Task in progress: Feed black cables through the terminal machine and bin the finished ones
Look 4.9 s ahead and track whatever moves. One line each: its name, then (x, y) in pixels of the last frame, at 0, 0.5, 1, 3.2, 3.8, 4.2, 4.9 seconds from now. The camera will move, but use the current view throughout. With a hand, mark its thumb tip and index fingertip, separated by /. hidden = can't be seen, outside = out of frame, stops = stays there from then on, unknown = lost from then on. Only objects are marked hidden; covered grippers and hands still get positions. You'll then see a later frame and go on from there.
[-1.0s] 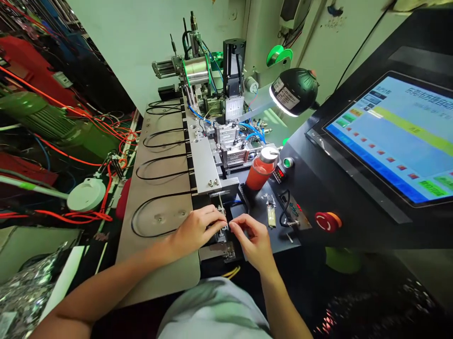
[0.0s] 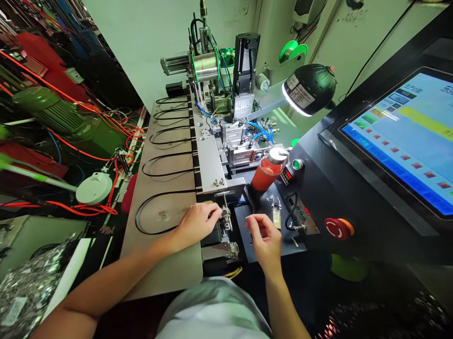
black cable: (137, 216) (138, 216) (139, 215) (140, 190) stops
black cable: hidden hidden hidden (96, 242) (138, 229) (142, 212) (140, 236)
left hand: (221, 211)/(218, 221) (220, 210)/(220, 221) (221, 209)/(221, 219) (91, 245)/(90, 250) (233, 223)/(234, 228) (229, 233)/(228, 238) (221, 212)/(221, 222)
right hand: (250, 218)/(247, 223) (246, 217)/(241, 222) (238, 211)/(238, 222) (309, 272)/(300, 254) (241, 233)/(238, 235) (233, 236)/(238, 248) (245, 221)/(245, 230)

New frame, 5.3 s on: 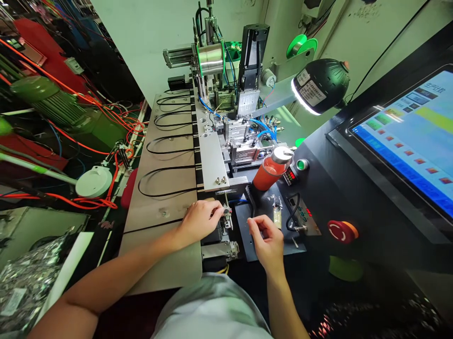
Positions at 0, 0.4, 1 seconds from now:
right hand: (250, 219)/(250, 229) (231, 205)/(234, 217) (239, 204)/(237, 216)

